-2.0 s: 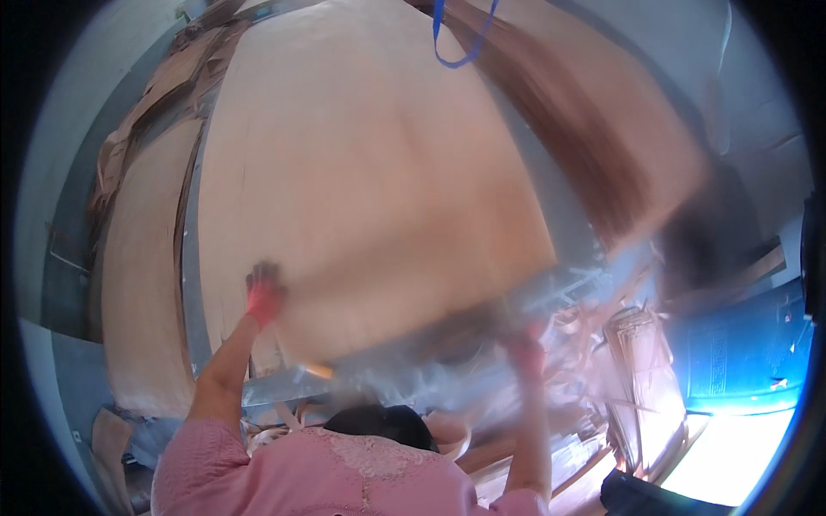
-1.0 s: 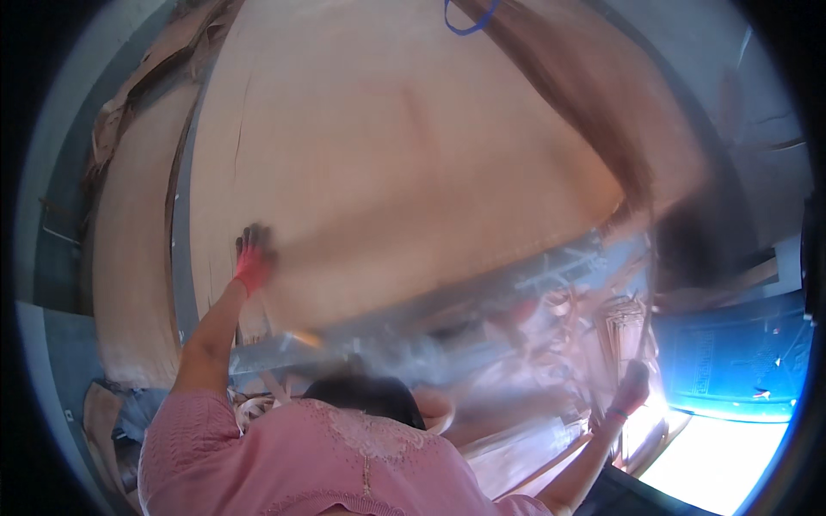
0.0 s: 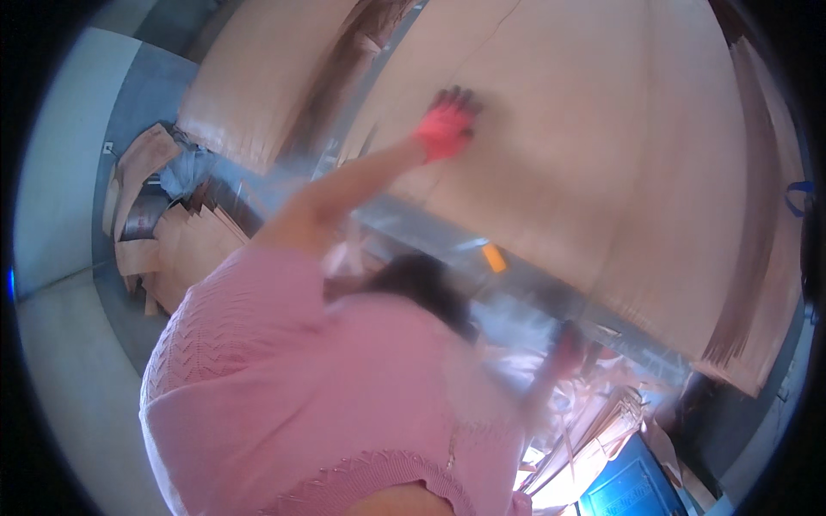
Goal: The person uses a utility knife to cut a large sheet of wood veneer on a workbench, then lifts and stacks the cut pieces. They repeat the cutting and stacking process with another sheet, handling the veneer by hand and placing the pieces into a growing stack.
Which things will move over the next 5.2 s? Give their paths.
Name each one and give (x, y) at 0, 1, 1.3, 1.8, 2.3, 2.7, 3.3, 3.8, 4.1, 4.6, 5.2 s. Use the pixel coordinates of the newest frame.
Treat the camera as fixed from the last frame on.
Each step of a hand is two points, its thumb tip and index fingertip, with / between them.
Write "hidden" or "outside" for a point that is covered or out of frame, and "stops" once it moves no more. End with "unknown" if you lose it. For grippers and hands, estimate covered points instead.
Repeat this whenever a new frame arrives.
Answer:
yellow and green utility knife: (492, 255) (516, 237) (524, 230) (496, 227) (503, 228) (511, 226) (542, 222) stops
small white tape piece: hidden hidden hidden (500, 210) (503, 210) (495, 213) (495, 200) (491, 199) (499, 196) (510, 221) (517, 219)
small white tape piece: hidden hidden hidden hidden hidden hidden (506, 231) (494, 231) (505, 231) (526, 234) (526, 242)
left hand: (471, 136)/(479, 106) (403, 217)/(418, 201) (413, 176)/(425, 156) (477, 196)/(483, 187) (482, 191)/(489, 181) (479, 202)/(486, 195) (475, 184)/(488, 166) (473, 179)/(486, 159) (480, 183)/(491, 160) (489, 222)/(494, 214) (511, 227)/(528, 241)
right hand: (573, 325)/(572, 326) (481, 336)/(485, 326) (521, 264)/(525, 256) (496, 261)/(501, 253) (501, 262)/(505, 252) (506, 256)/(514, 251) (543, 249)/(534, 238) (549, 248)/(546, 239) (527, 247)/(513, 237) (542, 248)/(545, 242) (536, 251)/(539, 244)

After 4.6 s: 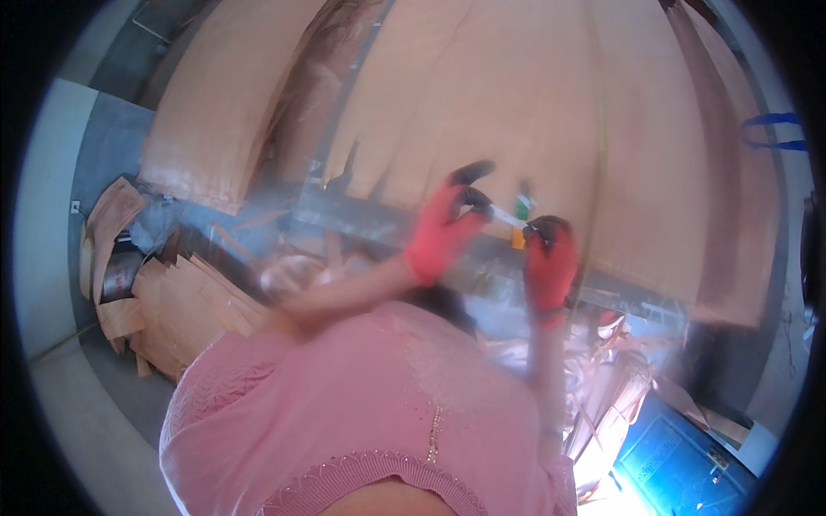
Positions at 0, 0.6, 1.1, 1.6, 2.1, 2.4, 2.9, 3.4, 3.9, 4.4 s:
small white tape piece: (501, 214) (505, 212) (508, 210) (511, 219) (486, 208) (443, 169) (393, 121) (402, 112) (467, 106) (464, 107)
small white tape piece: (518, 223) (517, 231) (517, 237) (518, 243) hidden hidden hidden hidden hidden (443, 126)
left hand: (483, 218)/(487, 210) (500, 221)/(517, 231) (470, 173)/(487, 168) (511, 224)/(528, 223) (471, 226)/(471, 226) (436, 187)/(443, 187) (385, 136)/(392, 142) (394, 125)/(402, 131) (466, 113)/(465, 119) (453, 127)/(447, 130)
right hand: (533, 234)/(535, 228) (527, 238)/(528, 231) (526, 254)/(525, 249) (522, 259)/(520, 250) (483, 217)/(488, 197) (456, 168)/(452, 162) (452, 144)/(461, 119) (443, 141)/(477, 109) (434, 156)/(479, 119) (435, 155)/(461, 116)

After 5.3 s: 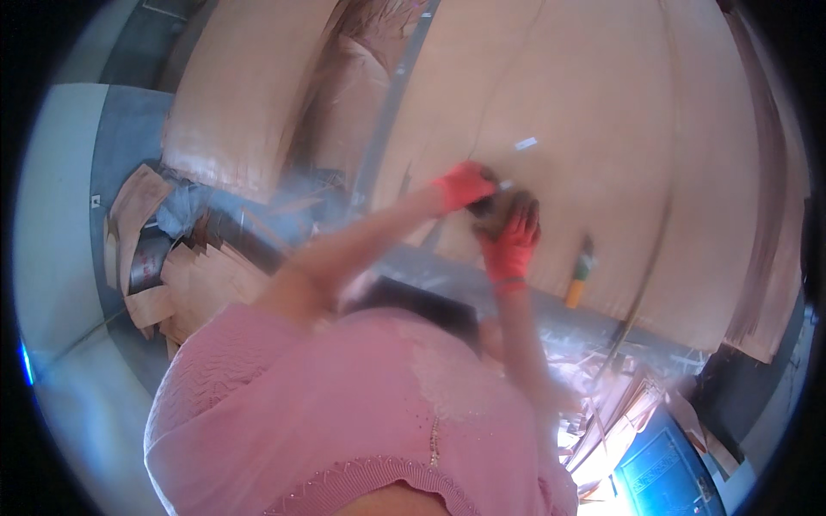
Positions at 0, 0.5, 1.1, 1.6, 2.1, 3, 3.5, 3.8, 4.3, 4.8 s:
yellow and green utility knife: (581, 272) (581, 272) (581, 270) (576, 325) (582, 353) (608, 257) stops
small white tape piece: hidden hidden (586, 255) (583, 282) (588, 305) (542, 261) (509, 229) (490, 171) (461, 97) (444, 82)
small white tape piece: hidden hidden hidden hidden hidden hidden (526, 217) (508, 163) hidden hidden
left hand: (496, 191)/(495, 192) (498, 190)/(486, 189) (481, 208)/(480, 214) (535, 255)/(552, 237) (562, 306)/(574, 298) (526, 295)/(545, 283) (483, 242)/(503, 234) (455, 163)/(482, 126) (454, 111)/(463, 109) (441, 92)/(446, 96)
right hand: (476, 231)/(522, 198) (477, 229)/(506, 190) (560, 285)/(588, 275) (575, 335)/(559, 308) (590, 375)/(563, 339) (591, 266)/(554, 252) (545, 201)/(539, 189) (516, 154)/(520, 153) (497, 111)/(529, 90) (475, 123)/(514, 90)

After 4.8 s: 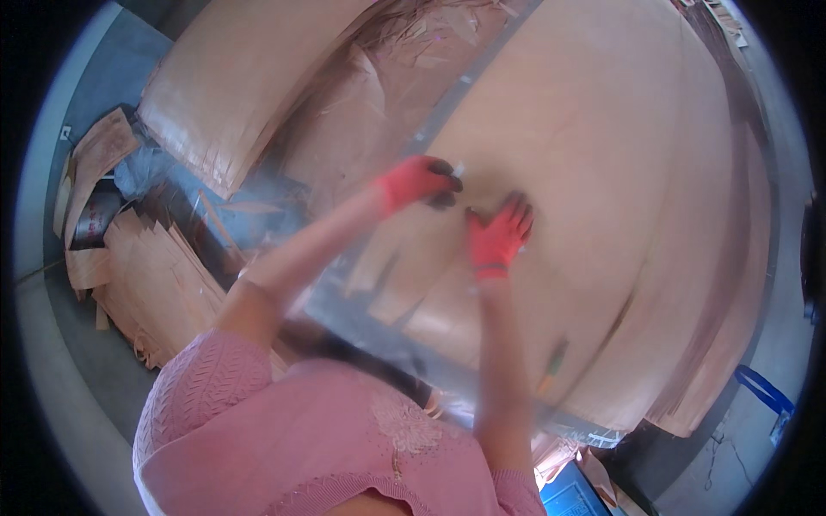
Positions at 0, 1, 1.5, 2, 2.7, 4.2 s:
small white tape piece: (458, 170) hidden hidden hidden (498, 173) (498, 173)
small white tape piece: hidden (501, 177) (492, 180) hidden hidden (515, 146)
left hand: (454, 184)/(456, 187) (514, 188)/(509, 186) (477, 185)/(491, 188) (481, 188)/(478, 179) (508, 153)/(508, 148) (429, 236)/(443, 219)
right hand: (469, 213)/(518, 194) (465, 208)/(528, 194) (464, 210)/(520, 184) (462, 209)/(499, 180) (525, 177)/(557, 152) (446, 423)/(454, 418)

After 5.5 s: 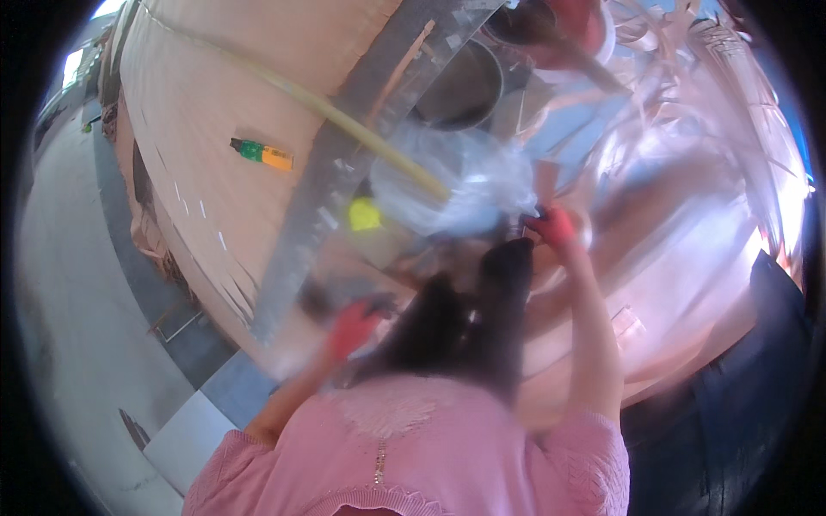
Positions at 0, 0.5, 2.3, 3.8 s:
translucent plastic bag: (452, 181) (430, 169) (468, 191) (440, 204)
left hand: (383, 311)/(388, 300) (477, 252)/(471, 231) (506, 249)/(511, 245) (508, 336)/(524, 348)
right hand: (526, 220)/(527, 212) (524, 235)/(538, 204) (523, 279)/(525, 264) (620, 392)/(628, 366)

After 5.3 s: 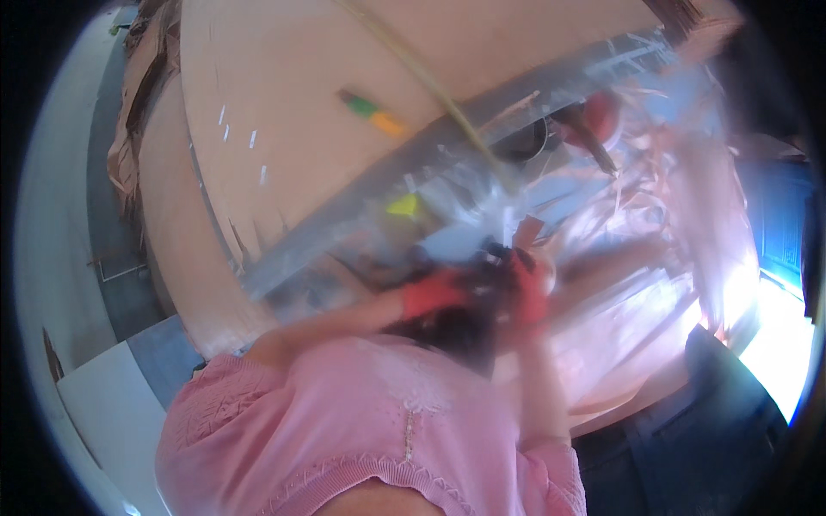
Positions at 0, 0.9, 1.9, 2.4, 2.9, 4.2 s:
long white tape strip: (507, 226) (537, 144) (343, 291) hidden hidden (149, 140)
left hand: (469, 292)/(476, 282) (504, 144)/(501, 141) (301, 347)/(298, 347) (264, 348)/(261, 343) (200, 334)/(192, 324) (147, 152)/(149, 148)
right hand: (507, 255)/(498, 249) (542, 175)/(537, 142) (536, 207)/(533, 185) (275, 343)/(261, 333) (228, 320)/(223, 318) (139, 122)/(140, 117)

